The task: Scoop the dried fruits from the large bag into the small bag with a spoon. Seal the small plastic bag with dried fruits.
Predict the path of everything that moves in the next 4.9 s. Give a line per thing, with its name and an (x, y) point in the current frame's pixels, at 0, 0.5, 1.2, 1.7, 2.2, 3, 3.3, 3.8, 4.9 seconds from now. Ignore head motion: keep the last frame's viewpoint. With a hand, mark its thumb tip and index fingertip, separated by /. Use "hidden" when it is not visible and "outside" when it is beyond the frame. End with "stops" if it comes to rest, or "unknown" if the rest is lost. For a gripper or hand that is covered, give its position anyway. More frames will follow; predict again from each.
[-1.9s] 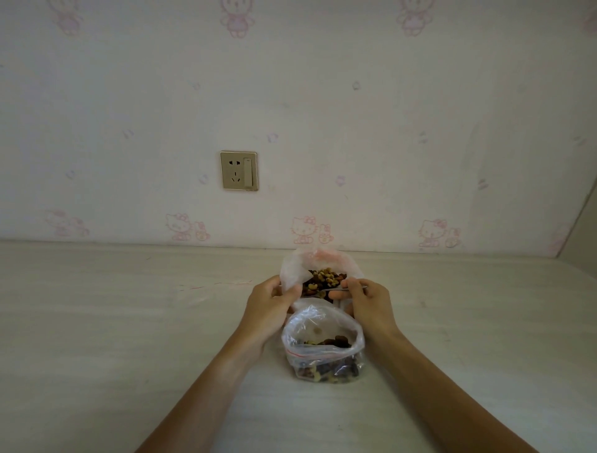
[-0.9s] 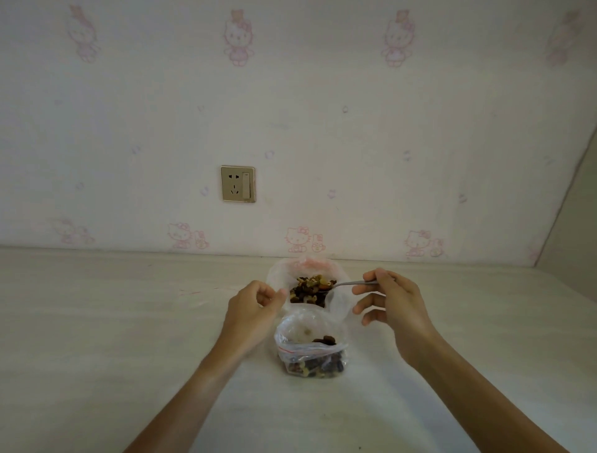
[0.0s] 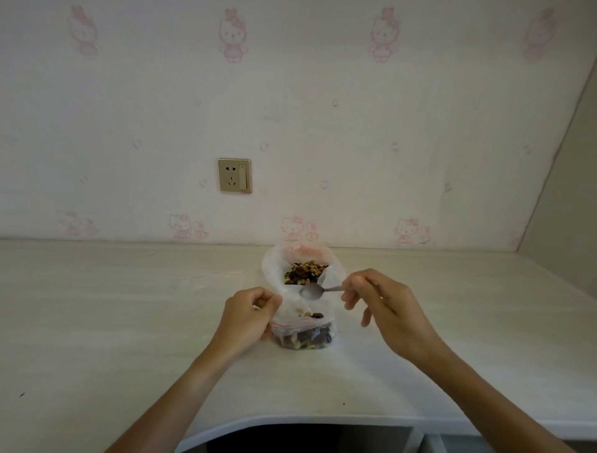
metal spoon: (328, 290) (317, 277) (323, 287) (323, 287) (323, 287) (323, 287) (323, 287) (323, 287) hidden
left hand: (278, 296)/(280, 307) (277, 300)/(280, 311) (267, 291)/(259, 328) (294, 307)/(292, 307) (284, 303)/(286, 314) (280, 303)/(277, 312) (280, 291)/(291, 301) (269, 304)/(270, 300) (275, 298)/(273, 301)
right hand: (359, 278)/(343, 289) (341, 276)/(331, 281) (333, 300)/(330, 324) (330, 314)/(337, 320) (332, 302)/(328, 320) (333, 312)/(341, 314) (342, 293)/(333, 300) (353, 312)/(350, 307) (337, 303)/(339, 297)

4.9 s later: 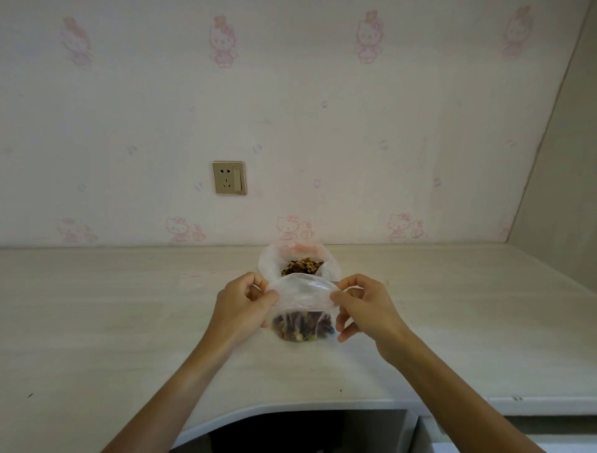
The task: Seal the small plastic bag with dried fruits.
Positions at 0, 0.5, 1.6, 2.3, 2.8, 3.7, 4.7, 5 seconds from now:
small zip bag of dried fruits: (303, 309) (303, 304) (305, 304) (302, 296) (300, 299) stops
left hand: (272, 294)/(270, 296) (293, 283)/(286, 286) (274, 277)/(285, 276) (287, 247)/(280, 247) (264, 268)/(282, 269) (293, 291)/(278, 292) (280, 269)/(274, 269) (288, 267)/(284, 282)
right hand: (331, 296)/(333, 291) (322, 286)/(327, 291) (334, 270)/(327, 266) (326, 254)/(327, 258) (329, 255)/(321, 244) (299, 279)/(314, 282) (318, 280)/(329, 271) (313, 273)/(323, 277)

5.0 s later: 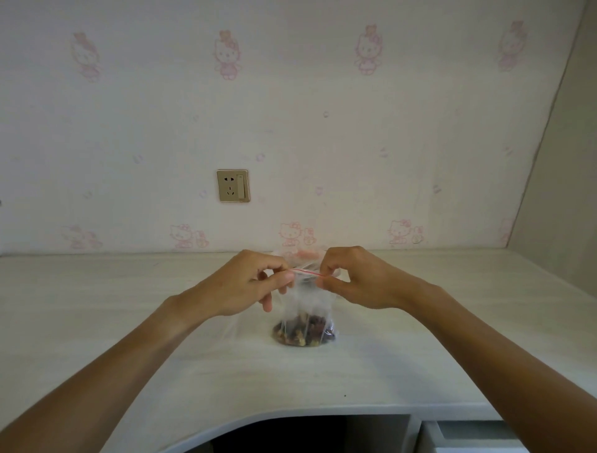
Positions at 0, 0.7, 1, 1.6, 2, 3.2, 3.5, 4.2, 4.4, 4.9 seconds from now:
left hand: (292, 273)/(289, 289) (299, 274)/(283, 273) (291, 278)/(281, 275) (299, 269)/(280, 273) (289, 265)/(281, 260) (309, 255)/(303, 263) (301, 247)/(288, 268) (315, 252)/(294, 272) (311, 254)/(304, 262) (322, 247)/(311, 255)
right hand: (317, 280)/(326, 284) (316, 272)/(321, 270) (320, 263)/(331, 273) (307, 266)/(321, 274) (316, 271)/(324, 263) (315, 253)/(316, 261) (323, 268)/(324, 263) (324, 245)/(332, 260) (336, 252)/(320, 253) (324, 248)/(321, 249)

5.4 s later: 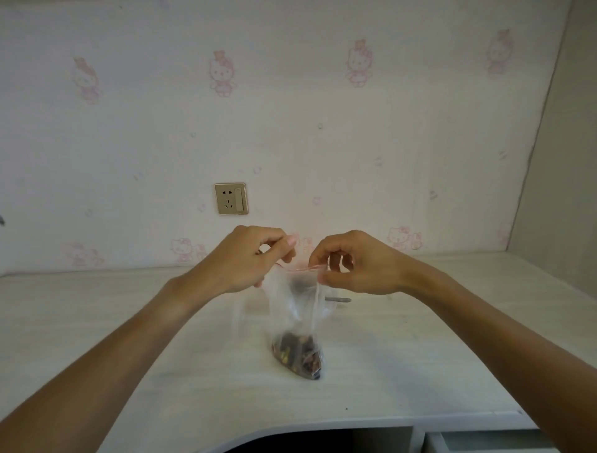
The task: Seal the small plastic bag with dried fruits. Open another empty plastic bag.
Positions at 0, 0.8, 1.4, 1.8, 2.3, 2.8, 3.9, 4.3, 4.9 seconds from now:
small zip bag of dried fruits: (297, 322) (313, 311) (312, 317) (309, 316) (300, 311) (302, 310) (381, 265) stops
left hand: (292, 234)/(292, 258) (291, 266)/(279, 280) (294, 278)/(281, 275) (282, 261)/(278, 263) (266, 269)/(259, 248) (281, 296)/(294, 301) (338, 339)/(344, 336) (314, 333)/(320, 328) (198, 326)/(196, 327)
right hand: (319, 276)/(314, 273) (335, 259)/(330, 258) (326, 274)/(330, 272) (310, 265)/(336, 265) (326, 265)/(329, 239) (314, 314)/(309, 318) (396, 260)/(402, 262) (361, 295)/(360, 289) (298, 348)/(294, 342)

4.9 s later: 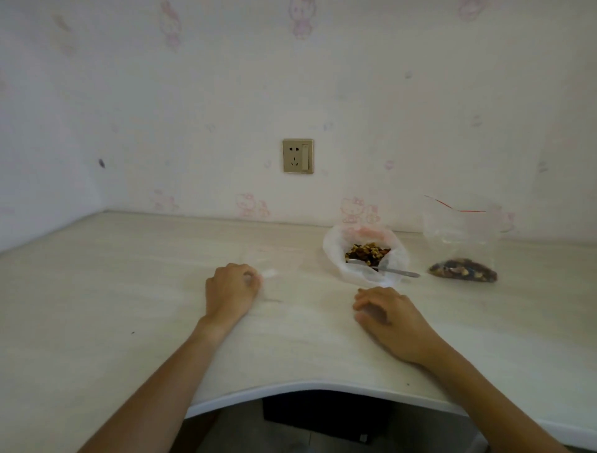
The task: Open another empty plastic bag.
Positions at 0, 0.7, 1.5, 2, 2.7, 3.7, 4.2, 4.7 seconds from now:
empty clear zip bag: (266, 276) (342, 279) (386, 291) (385, 273) (387, 256) (391, 264) (382, 263) (389, 268)
left hand: (259, 277)/(257, 278) (319, 268)/(320, 265) (366, 223)/(351, 249) (361, 236)/(352, 239) (360, 248)/(355, 253) (379, 274)/(358, 266) (343, 264)/(338, 262) (354, 264)/(360, 264)
right hand: (357, 314)/(353, 308) (386, 253)/(367, 268) (385, 253)/(382, 247) (387, 239)/(389, 246) (414, 247)/(399, 242) (393, 272)/(398, 267) (409, 273)/(422, 271) (412, 270)/(399, 269)

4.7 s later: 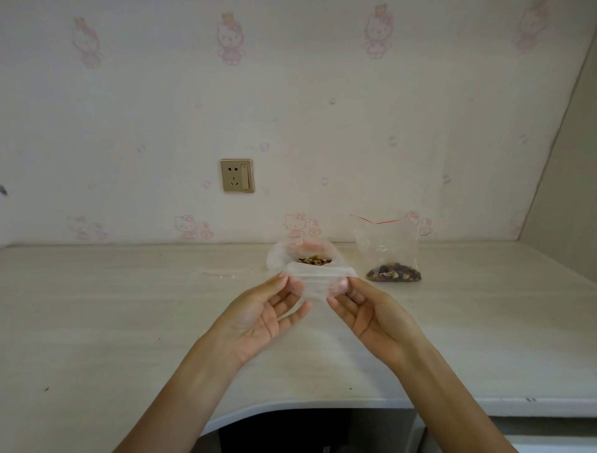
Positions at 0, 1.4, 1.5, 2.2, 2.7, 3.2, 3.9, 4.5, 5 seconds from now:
metal spoon: hidden hidden hidden (328, 280) (328, 280) (328, 280) (328, 280) (325, 280) (314, 264)
empty clear zip bag: (318, 282) (314, 281) (315, 281) (314, 294) (319, 300) (314, 321) stops
left hand: (293, 280)/(299, 279) (290, 284)/(289, 278) (290, 281)/(297, 280) (305, 298)/(303, 294) (274, 303)/(296, 310) (292, 330)/(308, 297) (309, 339)/(304, 322) (274, 267)/(261, 268) (283, 259)/(273, 273)
right hand: (346, 279)/(334, 280) (344, 282)/(331, 277) (344, 282)/(330, 276) (330, 299)/(325, 296) (343, 297)/(345, 290) (328, 318)/(332, 328) (319, 328)/(324, 320) (345, 274)/(356, 275) (325, 256)/(320, 260)

